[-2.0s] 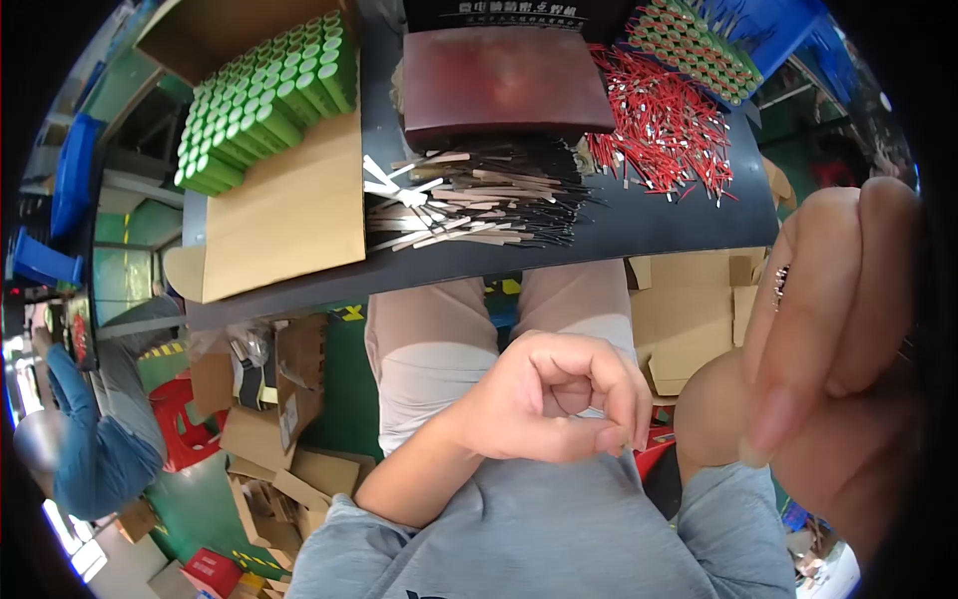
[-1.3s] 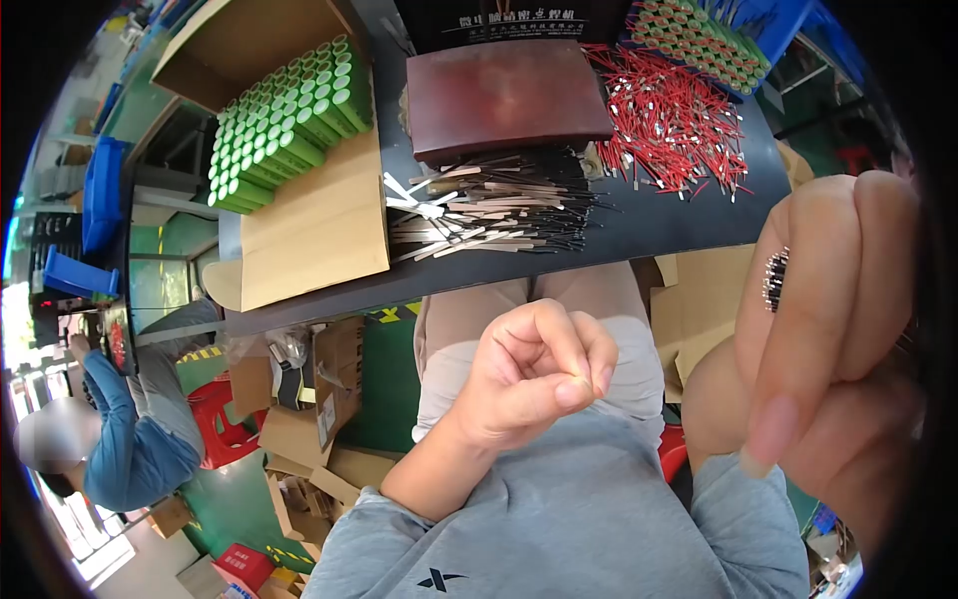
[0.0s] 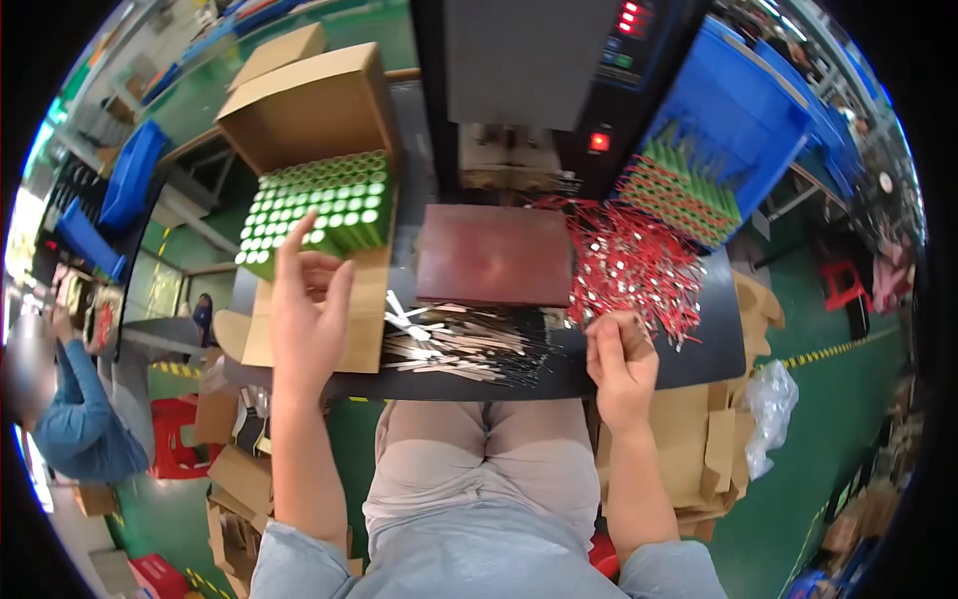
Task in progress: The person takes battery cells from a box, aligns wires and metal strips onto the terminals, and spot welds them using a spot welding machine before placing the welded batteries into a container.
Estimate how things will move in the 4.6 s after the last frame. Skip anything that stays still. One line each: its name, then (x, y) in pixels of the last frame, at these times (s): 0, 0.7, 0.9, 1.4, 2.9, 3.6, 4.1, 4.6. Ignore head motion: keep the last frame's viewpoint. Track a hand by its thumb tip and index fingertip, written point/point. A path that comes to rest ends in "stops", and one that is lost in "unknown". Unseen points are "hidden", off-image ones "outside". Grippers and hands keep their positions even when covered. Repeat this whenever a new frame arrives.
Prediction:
bundle of metal strips with black wires: (632, 335) (632, 331) (637, 341) (646, 332) (586, 203) (598, 308) (640, 306) (636, 226)
green battery cell: hidden (324, 254) (326, 260) (479, 229) (503, 220) (467, 259) (512, 225) (508, 222)
metal strip with black wire: hidden hidden hidden hidden (513, 208) (514, 262) (514, 298) (500, 294)
left hand: (345, 270)/(316, 217) (335, 264)/(315, 235) (340, 263)/(326, 247) (485, 243)/(475, 216) (499, 242)/(496, 210) (481, 262)/(486, 218) (515, 253)/(506, 216) (506, 243)/(510, 208)
right hand: (603, 322)/(590, 334) (604, 321)/(596, 322) (596, 321)/(593, 311) (606, 315)/(597, 319) (525, 207)/(523, 219) (579, 304)/(595, 294) (611, 292)/(614, 289) (566, 207)/(563, 202)

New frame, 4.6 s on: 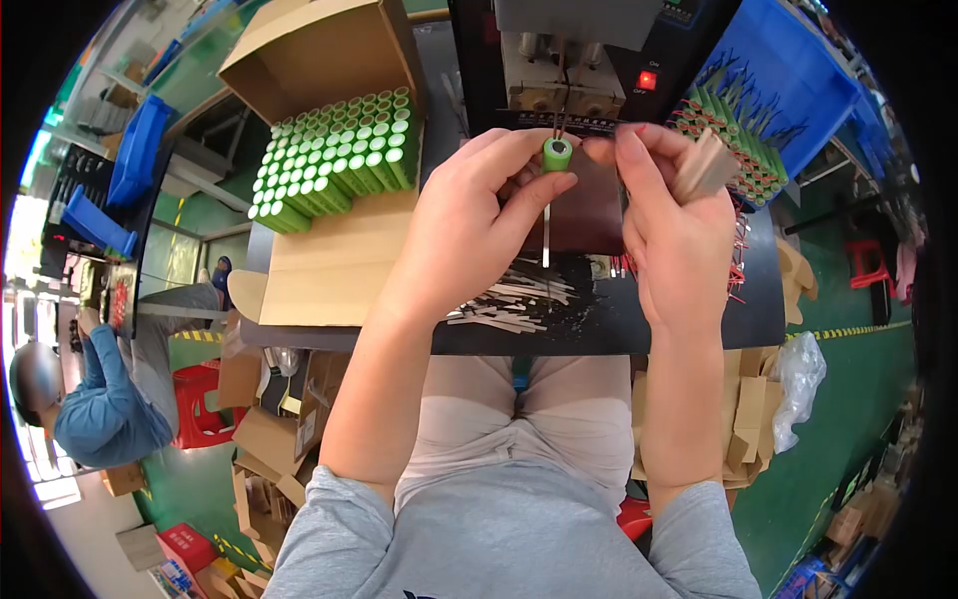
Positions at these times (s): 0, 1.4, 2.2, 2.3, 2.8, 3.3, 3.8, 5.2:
bundle of metal strips with black wires: (702, 168) (655, 163) (701, 280) (701, 346) (768, 162) (774, 222) (727, 241) (641, 128)
green battery cell: (555, 156) (554, 152) (594, 267) (622, 335) (751, 135) hidden hidden hidden
green battery cell: hidden hidden hidden hidden hidden hidden (325, 202) (552, 153)
metal strip with black wire: (546, 237) (537, 241) (549, 362) (559, 421) (752, 99) hidden hidden hidden
short red wire: (596, 139) (580, 137) (639, 253) hidden hidden hidden hidden hidden
left hand: (553, 180)/(557, 141) (548, 178)/(546, 142) (578, 308)/(589, 271) (611, 353)/(622, 326) (602, 326)/(607, 320) (490, 277)/(493, 249) (342, 224)/(323, 192) (552, 176)/(540, 141)
right hand: (626, 140)/(619, 136) (580, 140)/(569, 148) (616, 285)/(610, 242) (638, 351)/(620, 308) (751, 149)/(762, 145) (756, 202)/(727, 202) (666, 224)/(645, 218) (578, 133)/(577, 142)

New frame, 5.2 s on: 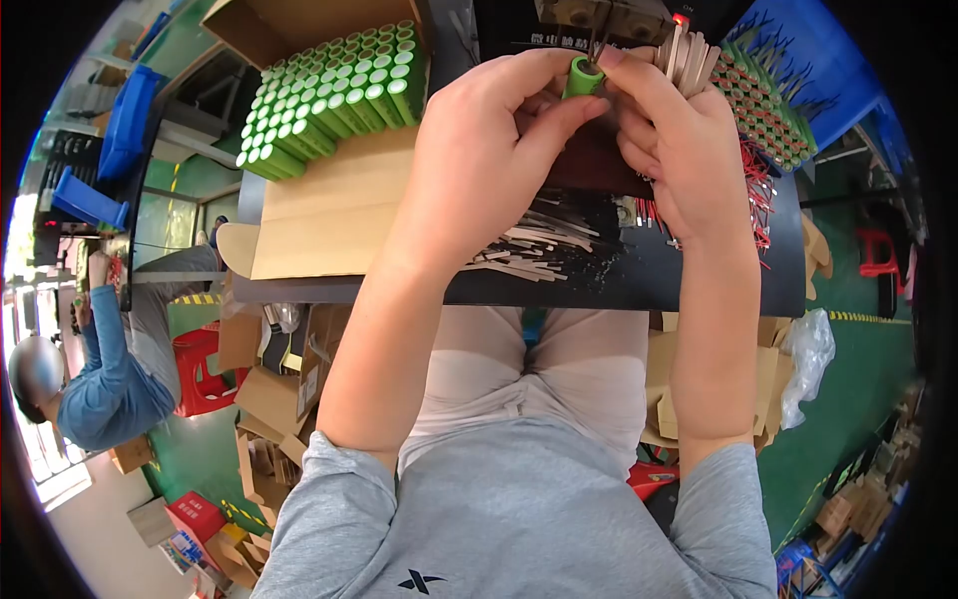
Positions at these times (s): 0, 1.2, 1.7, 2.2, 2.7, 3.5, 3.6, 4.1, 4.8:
bundle of metal strips with black wires: (686, 63) (691, 223) (693, 215) (732, 199) (712, 105) (714, 104) (714, 103) (753, 172) (810, 143)
green battery cell: (582, 81) (525, 111) (566, 91) (582, 85) (581, 83) (585, 76) (582, 76) (609, 136) (795, 108)
metal strip with black wire: (602, 61) hidden (576, 168) (572, 172) (567, 170) (564, 172) (560, 171) (571, 244) (798, 82)
short red wire: hidden hidden hidden hidden (614, 69) (610, 60) (609, 59) (642, 129) hidden
left hand: (583, 106)/(568, 68) (546, 117)/(538, 70) (572, 118)/(574, 85) (583, 112)/(584, 78) (585, 109)/(576, 74) (581, 106)/(572, 70) (579, 104)/(571, 71) (596, 170)/(603, 128) (619, 261)/(625, 257)
right hand: (614, 60)/(611, 70) (669, 210)/(684, 207) (675, 208)/(686, 203) (708, 186)/(714, 175) (626, 80)/(624, 74) (616, 71)/(618, 65) (617, 70)/(619, 64) (648, 145)/(642, 107) (795, 124)/(809, 121)

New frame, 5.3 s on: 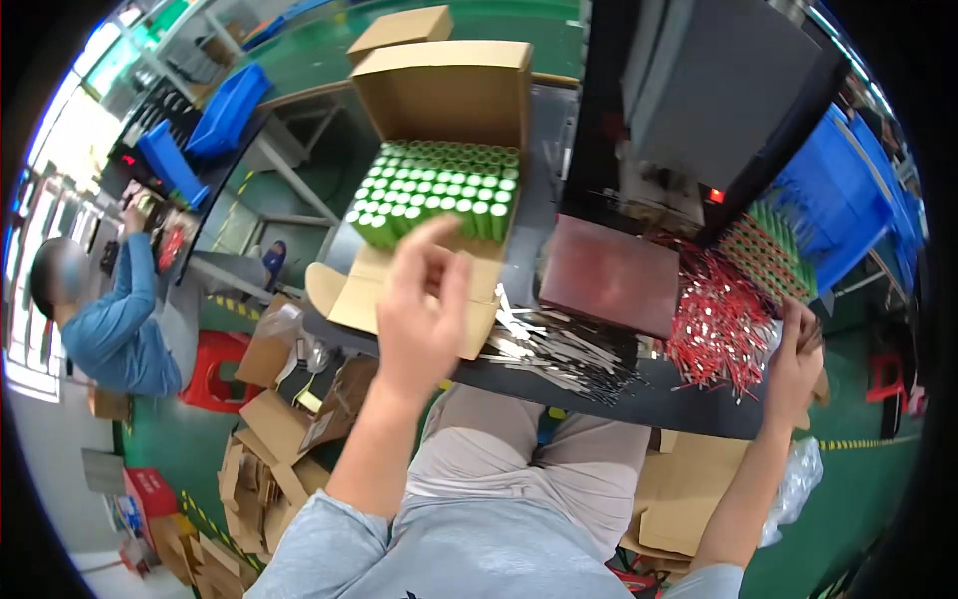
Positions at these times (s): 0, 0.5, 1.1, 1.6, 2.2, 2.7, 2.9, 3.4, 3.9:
bundle of metal strips with black wires: (808, 335) (743, 324) (712, 252) (707, 244) (716, 263) (697, 364) (715, 368) (702, 347) (719, 331)
green battery cell: hidden (387, 245) (634, 252) (635, 245) (631, 253) (600, 291) (604, 268) (631, 253) (634, 254)
metal strip with black wire: hidden (690, 300) (654, 243) (650, 236) (657, 259) (645, 319) (641, 309) (617, 321) (618, 321)
left hand: (459, 261)/(450, 218) (402, 251)/(388, 237) (629, 266)/(629, 236) (629, 264)/(629, 232) (626, 272)/(629, 245) (612, 310)/(622, 268) (618, 276)/(619, 254) (635, 278)/(638, 248) (636, 273)/(639, 252)
right hand: (793, 308)/(787, 299) (707, 303)/(695, 301) (665, 241)/(659, 258) (657, 238)/(648, 247) (678, 252)/(664, 269) (680, 353)/(690, 344) (697, 348)/(704, 344) (706, 346)/(706, 333) (714, 330)/(718, 326)

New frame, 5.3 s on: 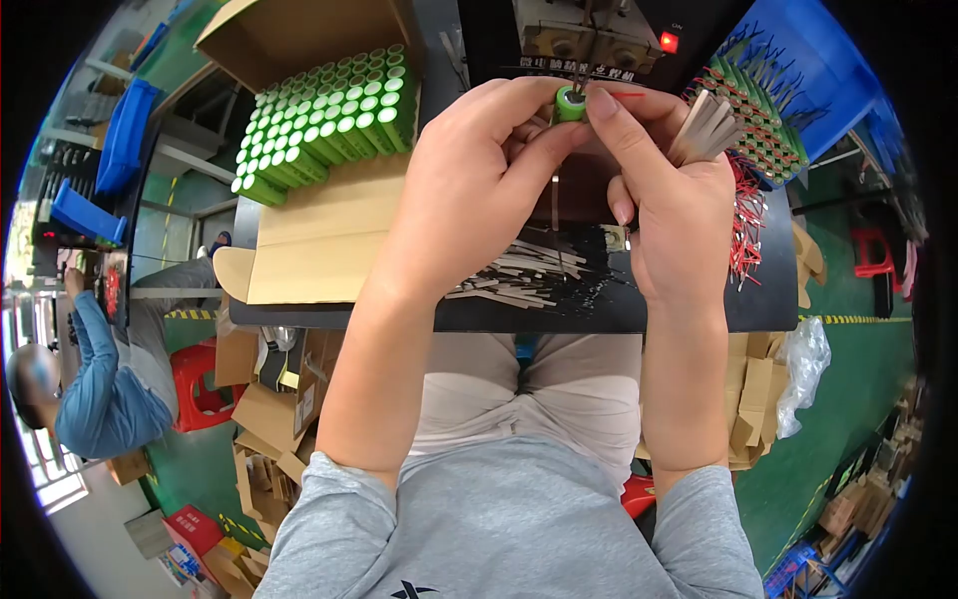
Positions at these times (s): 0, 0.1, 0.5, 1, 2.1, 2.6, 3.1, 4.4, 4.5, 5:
bundle of metal strips with black wires: (704, 130) (704, 130) (702, 128) (705, 130) (734, 172) (867, 239) (810, 168) (769, 208) (763, 188) (677, 93)
green battery cell: (569, 106) (568, 106) (565, 109) (571, 111) (614, 155) (848, 169) (809, 121) (853, 152) (853, 152) hidden
green battery cell: hidden hidden hidden hidden hidden hidden hidden (326, 173) (369, 162) (549, 106)
metal strip with black wire: (555, 198) (554, 198) (554, 200) (554, 207) (563, 260) (733, 138) (797, 92) hidden hidden hidden
metal strip with black wire: hidden hidden hidden hidden hidden hidden hidden (718, 165) (701, 151) (610, 93)
short red wire: (624, 94) (624, 98) (619, 99) (623, 101) (649, 146) hidden hidden hidden hidden hidden
left hand: (565, 132)/(563, 94) (564, 132)/(562, 94) (565, 133)/(562, 93) (565, 133)/(561, 100) (581, 181)/(589, 145) (624, 280)/(637, 291) (617, 296)/(627, 297) (318, 178)/(305, 172) (350, 168)/(332, 162) (567, 130)/(545, 89)
right hand: (600, 98)/(592, 95) (600, 99)/(593, 98) (602, 105)/(591, 103) (606, 106)/(592, 105) (629, 153)/(615, 142) (828, 190)/(833, 189) (796, 146)/(798, 138) (718, 181)/(709, 186) (706, 169)/(698, 177) (618, 107)/(638, 132)

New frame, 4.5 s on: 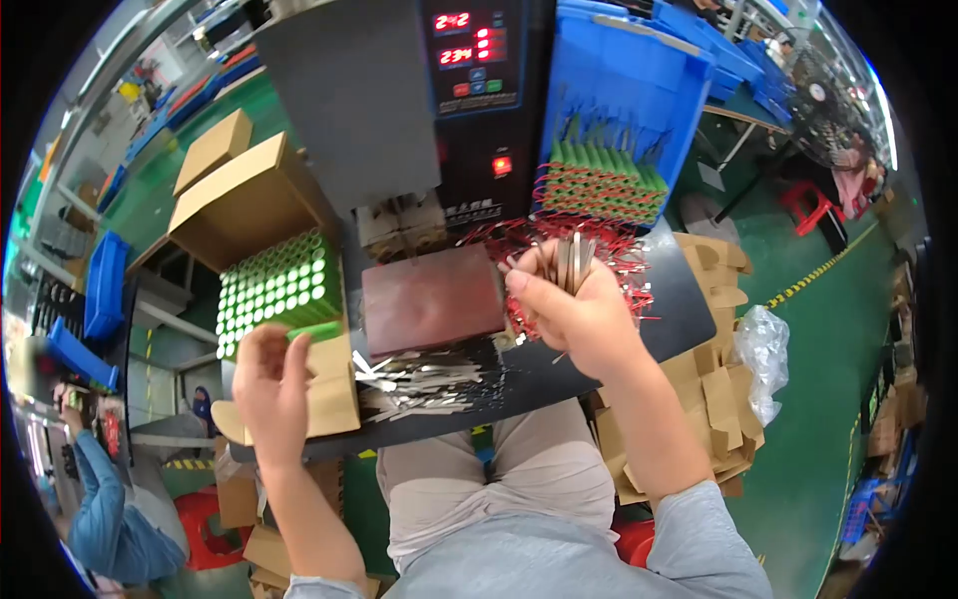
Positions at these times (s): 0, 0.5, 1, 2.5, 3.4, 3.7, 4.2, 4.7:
bundle of metal strips with black wires: (570, 264) (482, 230) (469, 217) (574, 276) (556, 313) (592, 299) (528, 252) (499, 253)
green battery cell: (311, 332) (407, 272) (423, 265) (422, 277) (422, 273) (416, 277) (418, 274) (424, 268)
metal strip with black wire: (510, 264) (439, 252) (427, 254) (462, 269) (425, 344) (433, 340) stops
short red wire: hidden hidden hidden hidden hidden (559, 284) (466, 245) (445, 250)
left hand: (300, 340)/(287, 336) (421, 286)/(403, 260) (426, 283)/(418, 260) (426, 297)/(419, 270) (426, 292)/(415, 268) stops
right hand: (513, 277)/(519, 281) (447, 259)/(465, 270) (435, 253)/(468, 265) (532, 273)/(545, 277) (536, 309)/(541, 300) (559, 286)/(565, 284) (460, 253)/(455, 255) (428, 261)/(434, 262)

